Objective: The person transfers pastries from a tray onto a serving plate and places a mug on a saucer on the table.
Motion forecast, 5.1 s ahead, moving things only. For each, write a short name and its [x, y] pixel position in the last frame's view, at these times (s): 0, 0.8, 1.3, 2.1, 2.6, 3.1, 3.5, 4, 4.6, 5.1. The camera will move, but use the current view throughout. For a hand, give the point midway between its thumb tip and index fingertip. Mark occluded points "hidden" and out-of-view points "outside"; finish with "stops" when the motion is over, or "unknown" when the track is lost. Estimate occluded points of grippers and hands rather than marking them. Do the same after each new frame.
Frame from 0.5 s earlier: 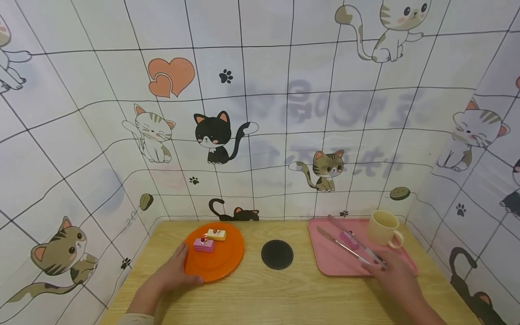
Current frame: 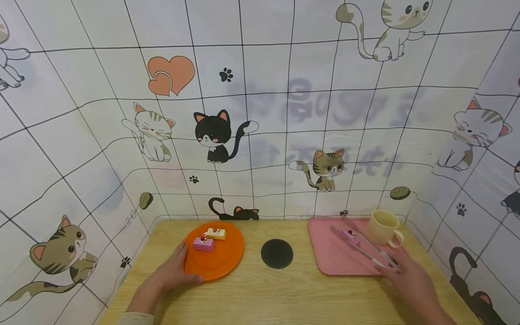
metal tongs with white grips: [366, 247] [373, 254] [374, 255] [374, 255] [373, 255] [371, 255] [367, 254] [357, 250] [340, 249] [330, 250]
pink pastry with cherry: [350, 237] [350, 237] [350, 237] [352, 237] [351, 237] [347, 235] [343, 233] [335, 232] [317, 231] [306, 233]
right hand: [383, 258] [388, 271] [391, 274] [393, 276] [392, 276] [391, 273] [385, 271] [376, 268] [359, 266] [350, 266]

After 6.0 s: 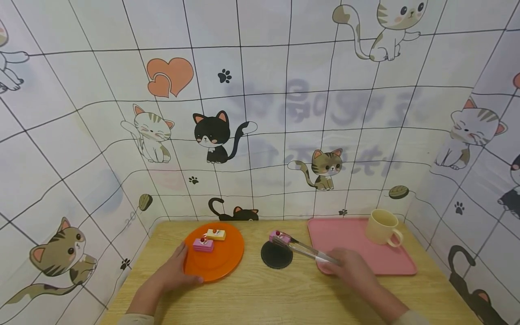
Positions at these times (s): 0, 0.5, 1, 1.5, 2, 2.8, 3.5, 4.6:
metal tongs with white grips: [306, 250] [291, 250] [277, 252] [265, 253] [258, 252] [251, 252] stops
pink pastry with cherry: [279, 238] [265, 239] [252, 242] [241, 245] [233, 245] [228, 247] stops
right hand: [325, 264] [310, 261] [297, 261] [285, 262] [278, 263] [270, 261] stops

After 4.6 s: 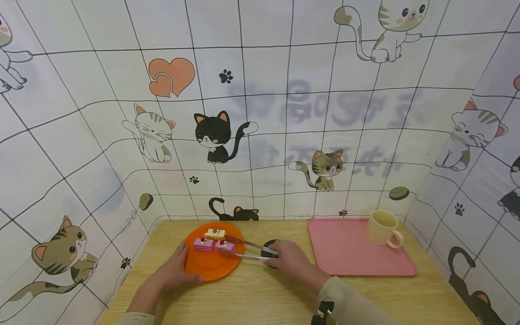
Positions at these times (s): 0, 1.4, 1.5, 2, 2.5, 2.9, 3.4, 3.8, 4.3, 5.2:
metal tongs with white grips: [249, 251] [273, 255] [276, 256] [291, 259] [306, 267] [320, 274] [331, 282] [341, 284] [354, 286] [366, 287]
right hand: [268, 259] [292, 262] [294, 263] [309, 268] [326, 275] [339, 281] [352, 288] [363, 290] [375, 291] [389, 292]

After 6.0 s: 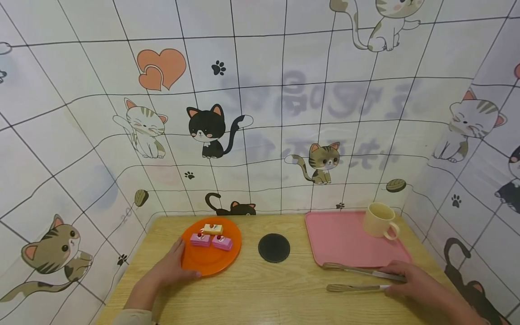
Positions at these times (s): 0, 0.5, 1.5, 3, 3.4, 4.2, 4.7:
right hand: [385, 283] [385, 282] [389, 254] [399, 227] [398, 227] [396, 231] [392, 231]

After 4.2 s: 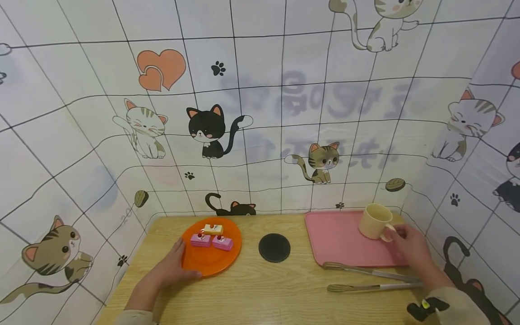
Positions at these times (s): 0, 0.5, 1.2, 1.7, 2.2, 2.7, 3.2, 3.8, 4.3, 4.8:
pale yellow mug: [375, 222] [370, 222] [359, 222] [349, 224] [342, 226] [335, 225] [328, 223] [320, 225] [313, 226] [307, 228]
right hand: [395, 230] [391, 230] [380, 229] [370, 231] [363, 231] [356, 231] [348, 230] [340, 229] [333, 231] [327, 232]

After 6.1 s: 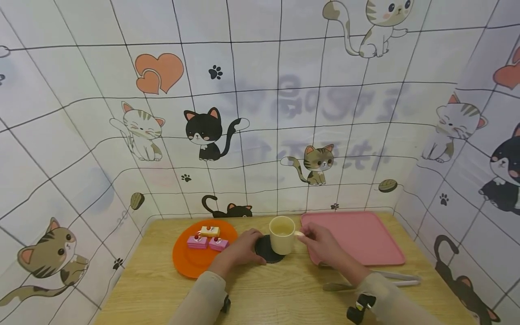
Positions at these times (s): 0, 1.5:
pale yellow mug: [282, 236] [272, 239]
right hand: [302, 237] [291, 241]

